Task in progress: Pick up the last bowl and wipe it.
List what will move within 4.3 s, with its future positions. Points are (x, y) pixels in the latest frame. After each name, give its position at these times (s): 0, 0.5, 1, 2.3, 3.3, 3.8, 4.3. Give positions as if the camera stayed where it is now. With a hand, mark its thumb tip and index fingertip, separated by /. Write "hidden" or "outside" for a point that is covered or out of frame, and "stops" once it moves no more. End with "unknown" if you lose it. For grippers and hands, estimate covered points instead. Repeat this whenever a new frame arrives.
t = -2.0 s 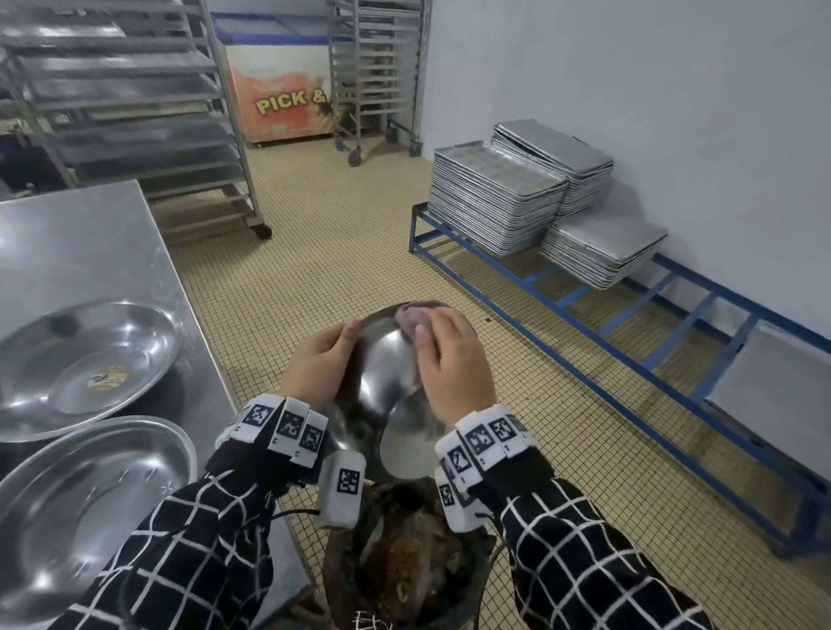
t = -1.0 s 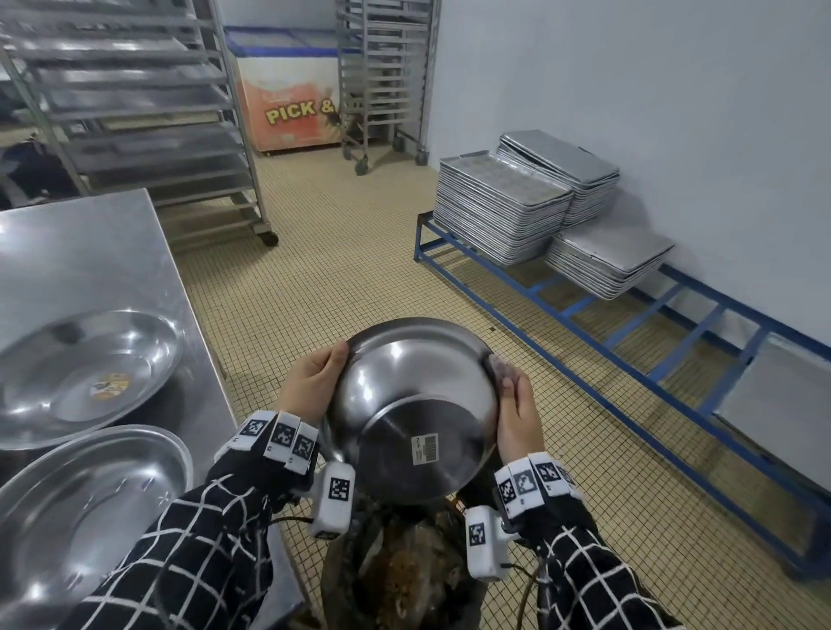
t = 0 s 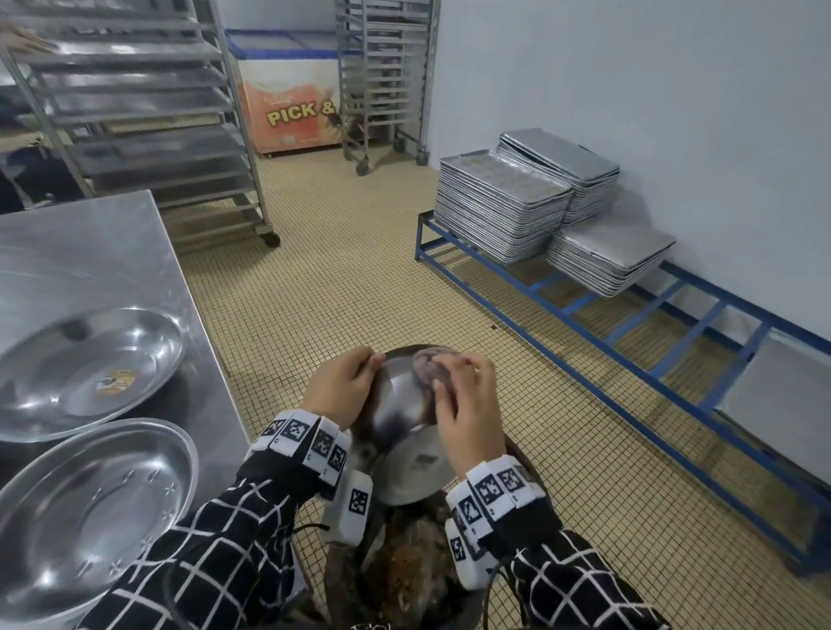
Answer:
round steel bowl: (405, 423) (412, 411) (415, 407) (413, 424) (410, 409) (427, 411) (433, 441)
small grey cloth: (431, 365) (472, 369) (483, 359) (450, 377) (421, 354) (514, 383) (488, 373)
left hand: (380, 353)/(378, 375) (368, 340)/(368, 363) (369, 342)/(374, 368) (385, 361)/(384, 386) (390, 350)/(389, 380) (366, 357)/(378, 377) (396, 384)/(399, 384)
right hand: (439, 380)/(437, 358) (481, 371)/(480, 365) (491, 362)/(490, 358) (439, 392)/(448, 371) (426, 370)/(434, 330) (516, 381)/(509, 371) (474, 374)/(474, 377)

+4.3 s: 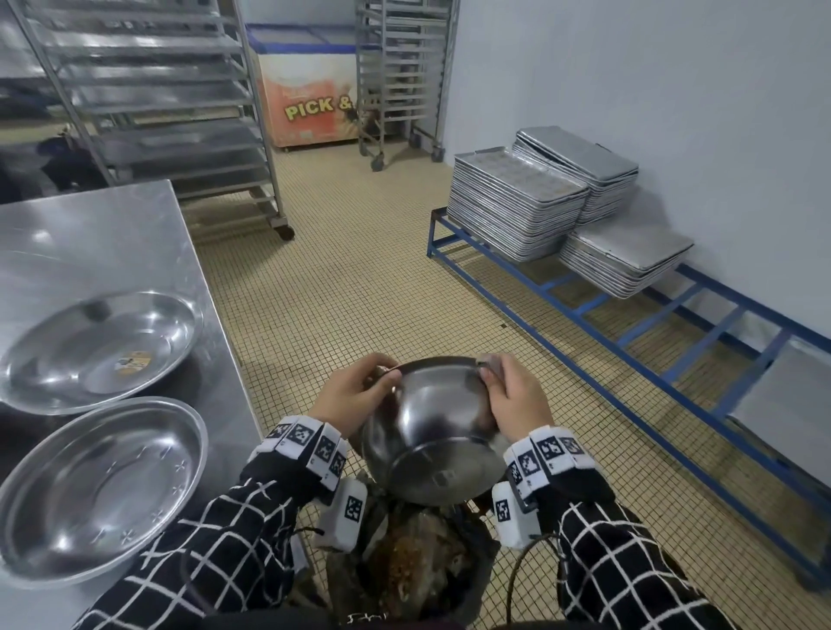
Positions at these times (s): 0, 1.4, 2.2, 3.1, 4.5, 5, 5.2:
round steel bowl: (435, 430) (424, 389) (436, 394) (438, 397) (447, 398) (429, 408) (431, 401)
small grey cloth: (492, 365) (462, 334) (531, 367) (498, 343) (537, 355) (459, 348) (477, 348)
left hand: (401, 373)/(404, 373) (396, 336)/(403, 355) (367, 348)/(374, 351) (399, 342)/(411, 362) (372, 360)/(381, 366) (405, 340)/(411, 355) (407, 339)/(415, 353)
right hand: (478, 366)/(479, 369) (453, 358)/(465, 330) (518, 362)/(512, 368) (494, 353)/(497, 335) (526, 351)/(522, 349) (447, 364)/(448, 344) (470, 364)/(477, 339)

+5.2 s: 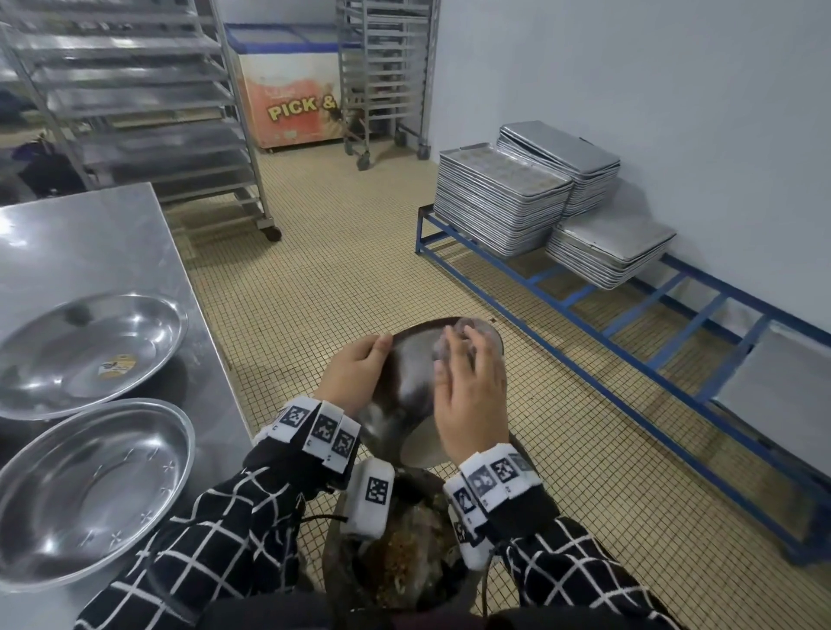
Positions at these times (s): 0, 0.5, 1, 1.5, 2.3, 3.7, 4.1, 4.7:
round steel bowl: (415, 391) (439, 356) (433, 361) (406, 329) (432, 317) (431, 274) (419, 263) (414, 314)
small grey cloth: (458, 338) (511, 378) (511, 381) (511, 385) (398, 368) (423, 337) (412, 356) (513, 310)
left hand: (389, 331)/(398, 344) (391, 328)/(393, 345) (367, 372)/(364, 369) (344, 332)/(352, 325) (363, 307)/(368, 318) (359, 292)/(368, 278) (346, 294)/(357, 288) (343, 324)/(350, 312)
right hand: (452, 353)/(459, 329) (499, 369)/(494, 363) (513, 364)/(510, 352) (515, 371)/(516, 371) (398, 380)/(383, 368) (416, 352)/(419, 322) (408, 367)/(415, 340) (493, 311)/(507, 317)

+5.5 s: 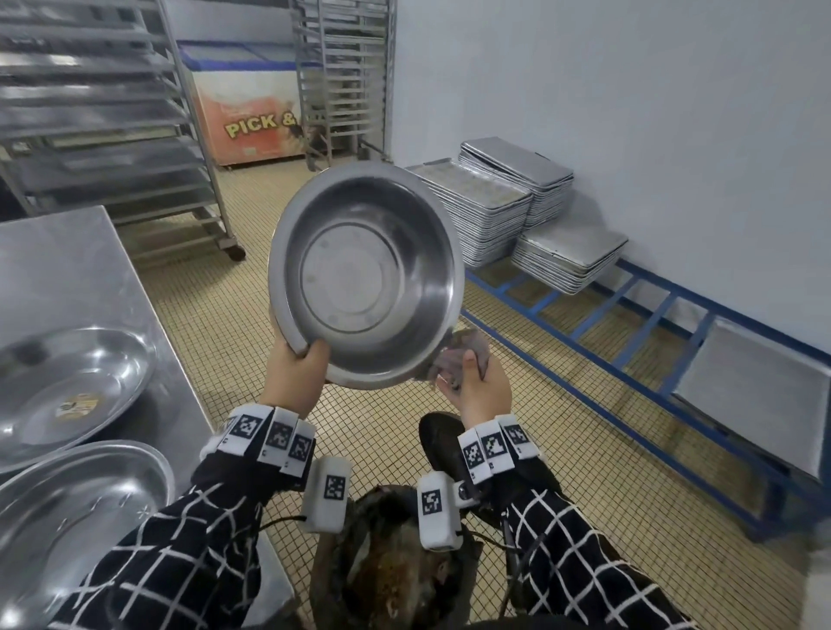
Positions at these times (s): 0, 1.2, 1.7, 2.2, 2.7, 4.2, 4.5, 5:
round steel bowl: (366, 274) (395, 305) (395, 350) (387, 297) (353, 285) (406, 332) (401, 359) (391, 296)
small grey cloth: (458, 356) (469, 329) (492, 324) (461, 357) (435, 373) (486, 340) (486, 322) (475, 347)
left hand: (324, 339)/(331, 333) (333, 329)/(339, 310) (323, 360)/(327, 355) (350, 343)/(321, 315) (317, 337)/(317, 322) (340, 344)/(349, 336) (329, 360)/(334, 344) (337, 355)/(293, 314)
right hand: (468, 349)/(460, 358) (441, 360)/(445, 333) (474, 326)/(485, 325) (456, 347)/(464, 347) (446, 351)/(441, 359) (471, 359)/(480, 323) (473, 321)/(486, 309) (465, 338)/(476, 340)

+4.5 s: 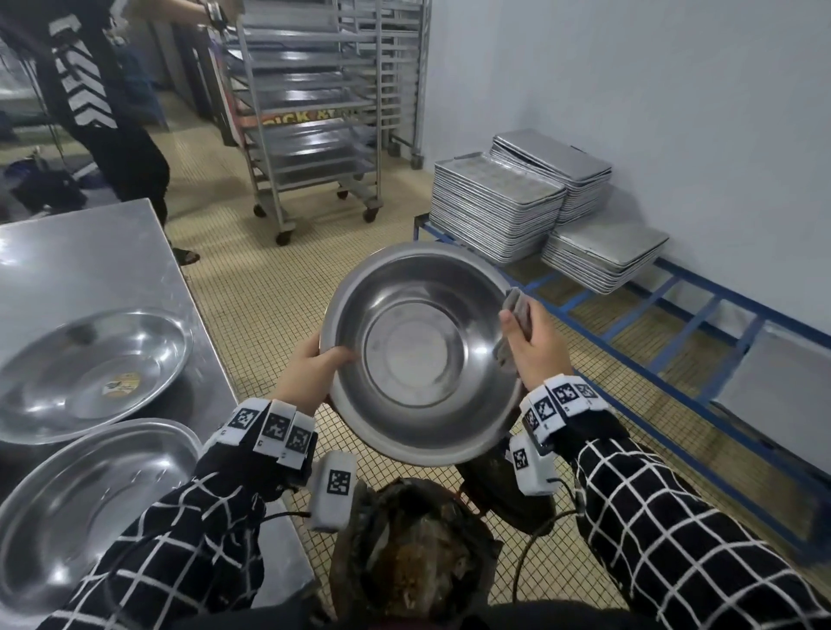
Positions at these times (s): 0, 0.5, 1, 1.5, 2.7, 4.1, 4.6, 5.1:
round steel bowl: (425, 352) (416, 289) (360, 275) (385, 290) (400, 345) (392, 299) (377, 296) (406, 320)
small grey cloth: (513, 318) (501, 343) (464, 354) (392, 356) (496, 307) (381, 360) (389, 368) (483, 271)
left hand: (353, 351)/(358, 335) (361, 346)/(319, 304) (320, 338)/(311, 313) (318, 310)/(318, 288) (325, 337)/(334, 330) (326, 319)/(333, 302) (310, 324)/(319, 304) (341, 337)/(343, 329)
right hand: (499, 316)/(513, 305) (490, 334)/(501, 336) (449, 343)/(455, 335) (371, 383)/(363, 359) (478, 313)/(490, 299) (376, 380)/(368, 358) (393, 382)/(388, 364) (483, 290)/(495, 252)

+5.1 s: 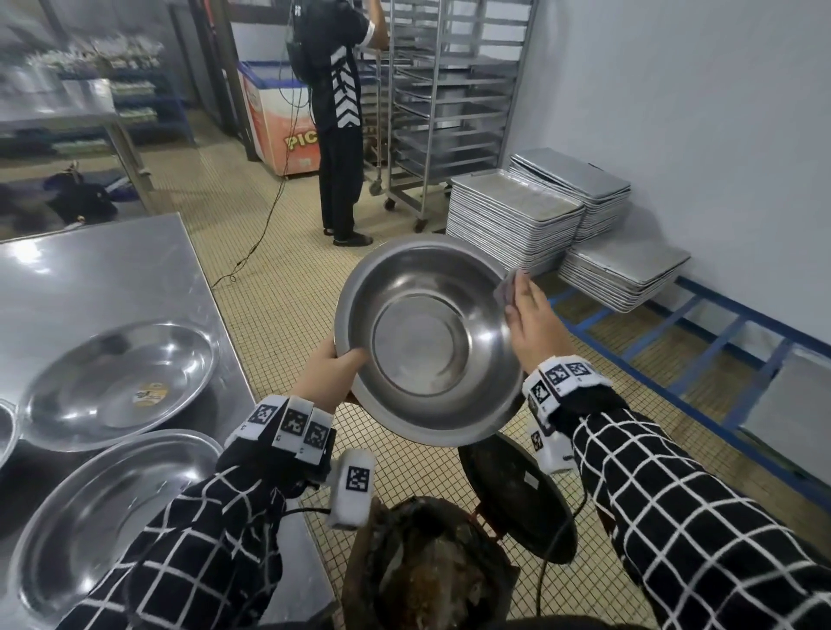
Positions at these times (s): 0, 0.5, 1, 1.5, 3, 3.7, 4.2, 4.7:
round steel bowl: (431, 339) (457, 288) (445, 322) (435, 292) (432, 300) (409, 353) (385, 292) (237, 379)
small grey cloth: (508, 291) (551, 332) (557, 312) (521, 349) (511, 359) (518, 364) (458, 366) (377, 406)
left hand: (368, 355)/(370, 348) (398, 316)/(402, 300) (368, 301)/(397, 318) (398, 332)/(387, 330) (397, 351)/(419, 365) (327, 339)/(351, 355) (367, 353)/(378, 357) (111, 393)/(161, 391)
right hand: (508, 310)/(520, 272) (543, 313)/(545, 325) (537, 302)/(539, 313) (513, 317)/(517, 325) (502, 328)/(511, 328) (490, 344)/(493, 349) (445, 347)/(459, 344) (337, 387)/(347, 383)

